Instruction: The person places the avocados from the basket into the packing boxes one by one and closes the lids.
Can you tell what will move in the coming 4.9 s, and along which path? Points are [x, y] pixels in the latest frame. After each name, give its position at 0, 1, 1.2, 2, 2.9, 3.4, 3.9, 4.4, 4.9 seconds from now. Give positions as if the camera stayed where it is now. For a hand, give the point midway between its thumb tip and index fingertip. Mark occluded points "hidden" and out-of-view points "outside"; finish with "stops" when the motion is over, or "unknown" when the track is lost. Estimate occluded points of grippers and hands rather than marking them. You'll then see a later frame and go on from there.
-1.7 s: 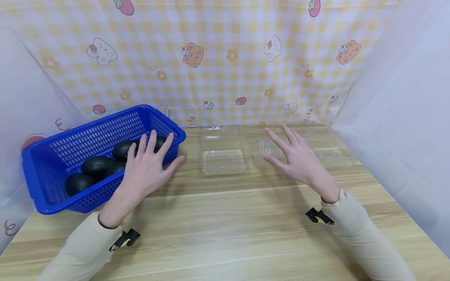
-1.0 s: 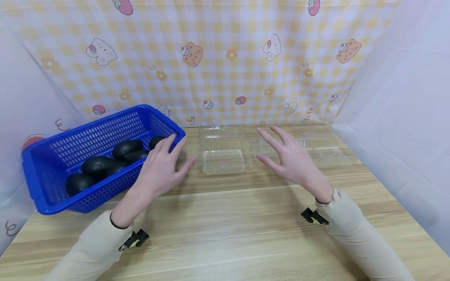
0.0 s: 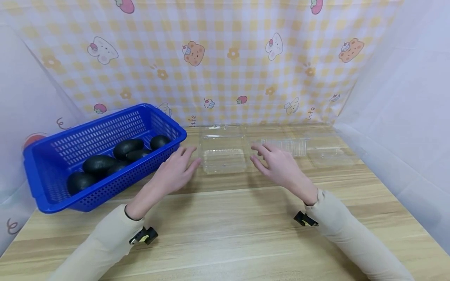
clear plastic clamshell box: [224, 151] [223, 151] [223, 151] [223, 156] [224, 164] stops
left hand: [195, 153] [195, 154] [196, 156] [194, 165] [193, 176] [193, 176] [189, 159] [171, 136] [156, 133]
right hand: [248, 153] [251, 160] [250, 160] [247, 164] [250, 173] stops

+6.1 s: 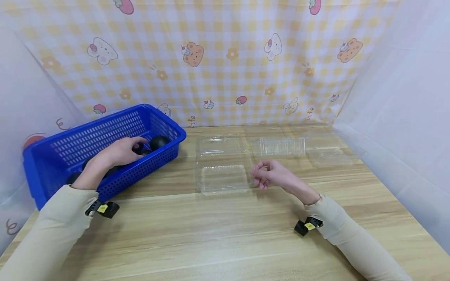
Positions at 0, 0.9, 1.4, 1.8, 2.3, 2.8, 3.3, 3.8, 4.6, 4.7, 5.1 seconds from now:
dark green avocado: hidden hidden [142, 153] [145, 147] [149, 141] [153, 137] [161, 134] [177, 136] [202, 151] [204, 152] [216, 166]
dark green avocado: [131, 147] [123, 144] [118, 143] stops

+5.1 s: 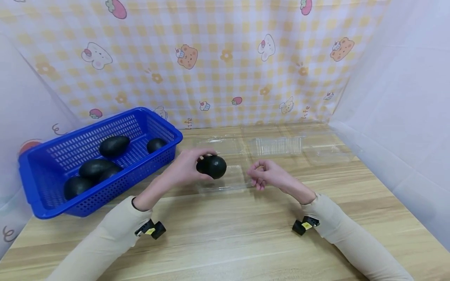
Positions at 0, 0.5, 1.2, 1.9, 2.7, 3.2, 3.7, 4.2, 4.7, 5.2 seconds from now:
dark green avocado: [212, 166] [219, 176] [228, 176] [236, 174] [225, 176] stops
left hand: [212, 168] [219, 178] [226, 177] [226, 172] [221, 166] [214, 157] [198, 141] [179, 128] [164, 124] [160, 127]

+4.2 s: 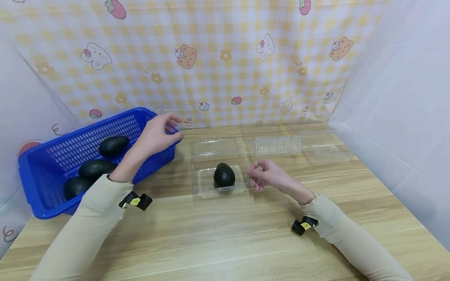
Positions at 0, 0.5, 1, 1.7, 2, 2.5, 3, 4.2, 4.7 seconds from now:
dark green avocado: [156, 145] [156, 145] [156, 145] [156, 145] [156, 144] [156, 144] [156, 144] [154, 135] [157, 131]
left hand: [179, 128] [163, 124] [159, 127] [158, 141] [157, 144] [154, 146] [154, 146] [155, 133] [157, 129]

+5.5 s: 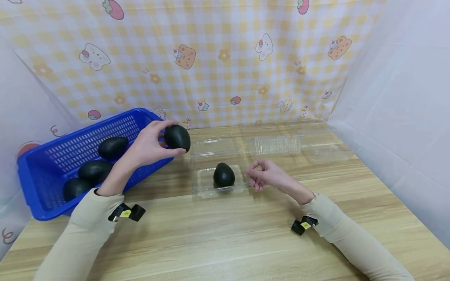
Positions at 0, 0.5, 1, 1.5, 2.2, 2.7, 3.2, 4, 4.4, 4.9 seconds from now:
dark green avocado: [177, 138] [193, 151] [203, 163] [208, 170] [214, 174] [213, 175] [207, 177] [202, 179] stops
left hand: [178, 137] [195, 151] [206, 163] [211, 170] [217, 175] [216, 175] [211, 176] [188, 159] [186, 164] [188, 163]
right hand: [245, 174] [245, 173] [245, 173] [245, 173] [245, 173] [244, 174] [245, 176] [241, 166] [238, 160] [236, 158]

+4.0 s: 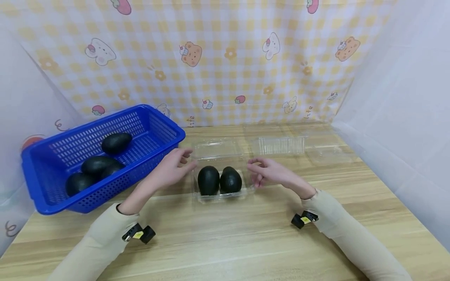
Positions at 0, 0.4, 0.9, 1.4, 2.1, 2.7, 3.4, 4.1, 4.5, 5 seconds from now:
left hand: [192, 157] [190, 162] [192, 161] [191, 159] [191, 158] [187, 160] [188, 164] [190, 178] [189, 169] [190, 169]
right hand: [245, 166] [242, 160] [240, 158] [243, 156] [244, 156] [247, 159] [248, 161] [247, 174] [247, 166] [247, 166]

